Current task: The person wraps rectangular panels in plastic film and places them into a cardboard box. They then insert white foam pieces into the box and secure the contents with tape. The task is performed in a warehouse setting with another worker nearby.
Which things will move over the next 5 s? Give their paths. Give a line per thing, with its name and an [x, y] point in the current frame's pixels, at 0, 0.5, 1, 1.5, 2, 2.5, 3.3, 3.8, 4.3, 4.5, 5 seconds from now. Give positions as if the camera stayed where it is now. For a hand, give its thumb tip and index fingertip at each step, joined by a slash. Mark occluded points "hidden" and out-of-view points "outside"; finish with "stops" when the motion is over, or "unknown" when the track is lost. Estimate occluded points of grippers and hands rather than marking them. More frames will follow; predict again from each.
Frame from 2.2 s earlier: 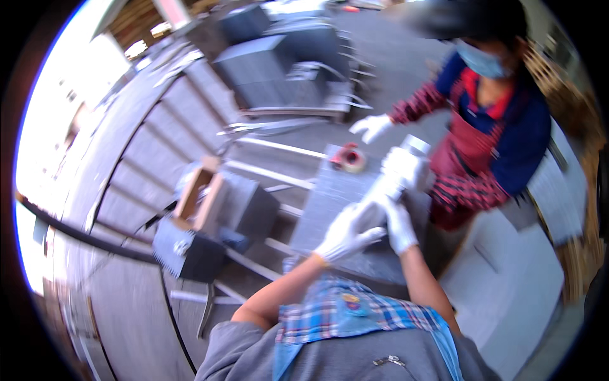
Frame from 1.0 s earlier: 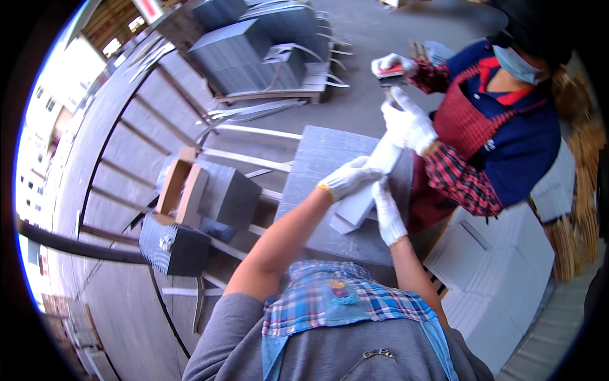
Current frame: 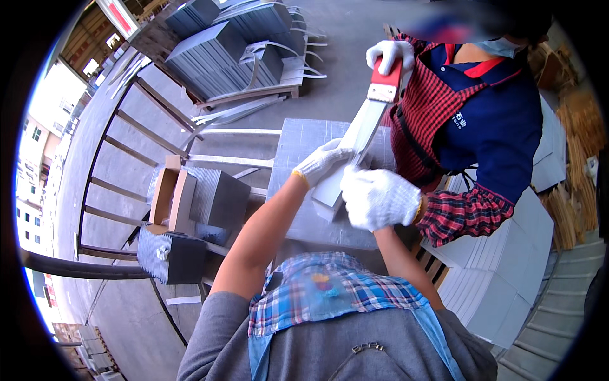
white flat cardboard box: [350, 154] [352, 164] [351, 153] [347, 171] [354, 167] [353, 169] [358, 169] [364, 178] [364, 182] [367, 183] [385, 197]
left hand: [351, 152]/[354, 145] [363, 140]/[365, 137] [347, 137]/[346, 135] [349, 202]/[328, 158] [344, 227]/[309, 174] [336, 218]/[334, 186] [328, 229]/[336, 228] [325, 207]/[346, 219] [325, 207]/[343, 215] [325, 205]/[343, 210] [326, 202]/[342, 207]
right hand: [357, 208]/[353, 197] [339, 235]/[341, 227] [332, 228]/[318, 220] [356, 179]/[354, 175] [358, 198]/[365, 184] [310, 208]/[355, 181] [315, 204]/[363, 191] [317, 205]/[371, 195] [323, 210]/[374, 198] [337, 213]/[385, 200] [399, 227]/[399, 236]

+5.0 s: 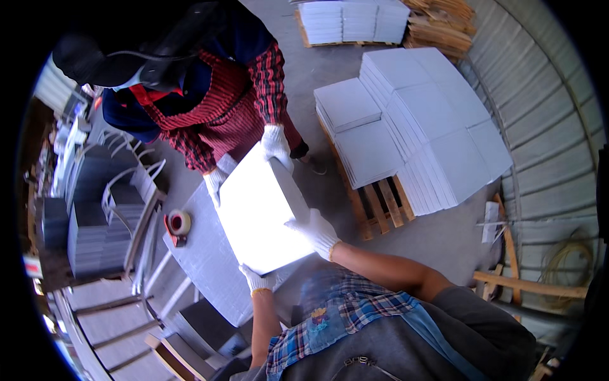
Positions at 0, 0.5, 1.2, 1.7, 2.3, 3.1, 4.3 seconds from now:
white flat cardboard box: [262, 211] [294, 161] [354, 151] [356, 154] [363, 151] [330, 165] [330, 165]
left hand: [239, 264]/[253, 251] [246, 226]/[258, 218] [315, 191]/[322, 199] [323, 184]/[333, 199] [336, 168]/[336, 178] [353, 215]/[350, 216] [286, 349]/[291, 349]
right hand: [287, 223]/[301, 224] [327, 162]/[324, 170] [372, 146]/[371, 153] [379, 160]/[385, 160] [383, 169]/[384, 175] [386, 217]/[382, 219] [309, 258]/[308, 254]

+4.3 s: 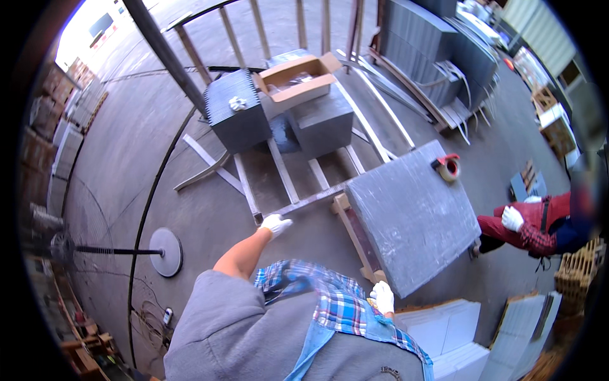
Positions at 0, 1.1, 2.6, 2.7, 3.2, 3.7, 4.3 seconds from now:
gray square panel: [244, 131] [244, 131] [245, 139] [247, 141] [244, 136] [287, 155] [369, 194]
left hand: [291, 222]/[283, 222] [241, 146]/[233, 144] [238, 140]/[238, 142] [238, 145]/[238, 147] [233, 141]/[229, 141] [264, 130]/[264, 137] [355, 159]/[350, 164]
right hand: [377, 285]/[377, 281] [339, 230]/[341, 233] [311, 216]/[317, 221] [313, 218]/[318, 223] [298, 200]/[301, 203] [330, 177]/[328, 180] [397, 219]/[398, 232]

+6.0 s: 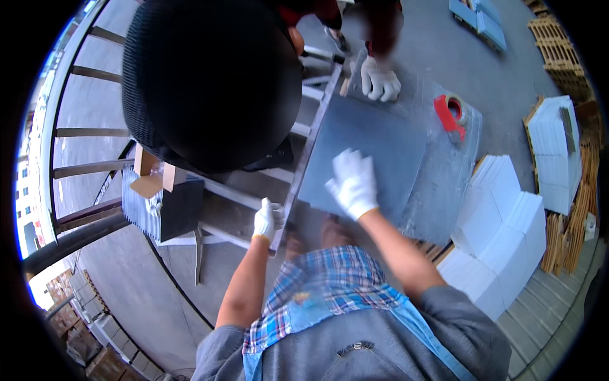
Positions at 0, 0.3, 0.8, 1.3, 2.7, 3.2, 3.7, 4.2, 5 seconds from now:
clear plastic film sheet: hidden hidden hidden hidden hidden [178, 130] [149, 154] [235, 146] [325, 177]
left hand: [266, 196]/[281, 205] [250, 249]/[261, 259] [249, 243]/[259, 250] [245, 249]/[254, 256] [200, 204]/[198, 205] [178, 140]/[165, 156] [165, 157]/[166, 157] [260, 210]/[255, 208] [336, 200]/[331, 195]
right hand: [326, 182]/[337, 156] [366, 150]/[384, 137] [397, 191]/[418, 181] [327, 140]/[339, 117] [363, 231]/[363, 219] [353, 255]/[361, 242] [311, 231]/[317, 219] [244, 164]/[283, 144] [363, 171]/[366, 169]

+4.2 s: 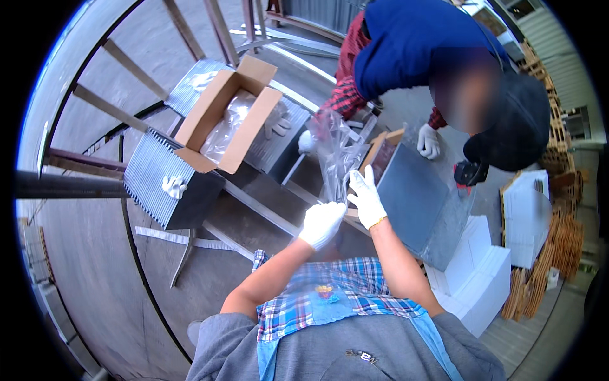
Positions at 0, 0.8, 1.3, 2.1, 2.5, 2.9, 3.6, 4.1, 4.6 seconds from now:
clear plastic film sheet: [335, 157] [376, 203] [402, 200] [407, 202] [411, 199] [420, 191] [411, 201] [406, 197] [404, 196]
left hand: [341, 217]/[337, 213] [381, 223]/[375, 219] [418, 232]/[412, 240] [414, 195]/[415, 176] [416, 198]/[417, 176] [419, 199]/[419, 176] [401, 200]/[410, 177] [408, 181]/[410, 163] [388, 165]/[377, 165]
right hand: [353, 174]/[367, 169] [410, 204]/[408, 203] [424, 203]/[422, 202] [430, 197]/[428, 199] [436, 203]/[449, 198] [413, 162]/[423, 160] [423, 211]/[433, 197] [413, 202]/[424, 195] [409, 207]/[424, 199]

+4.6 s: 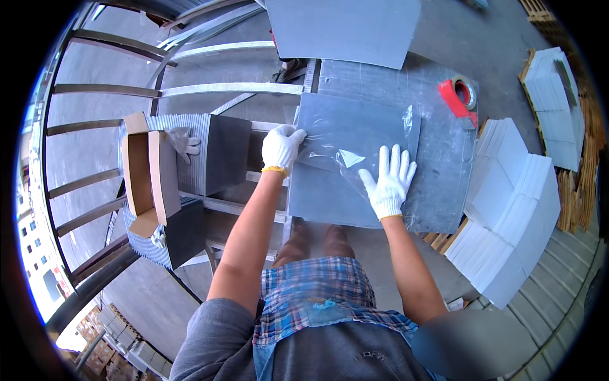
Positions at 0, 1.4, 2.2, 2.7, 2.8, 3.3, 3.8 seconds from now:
clear plastic film sheet: [350, 157] [359, 176] [343, 204] hidden hidden hidden hidden
left hand: [303, 130]/[295, 133] [329, 165]/[313, 137] [298, 201]/[298, 148] [288, 191]/[290, 144] [286, 193]/[287, 148] [293, 192]/[290, 181] [251, 245]/[249, 243]
right hand: [364, 170]/[384, 148] [338, 219]/[321, 217] [359, 227]/[355, 214] [372, 237]/[374, 223] [373, 240]/[375, 226] [369, 244]/[371, 229] [329, 241]/[325, 229]

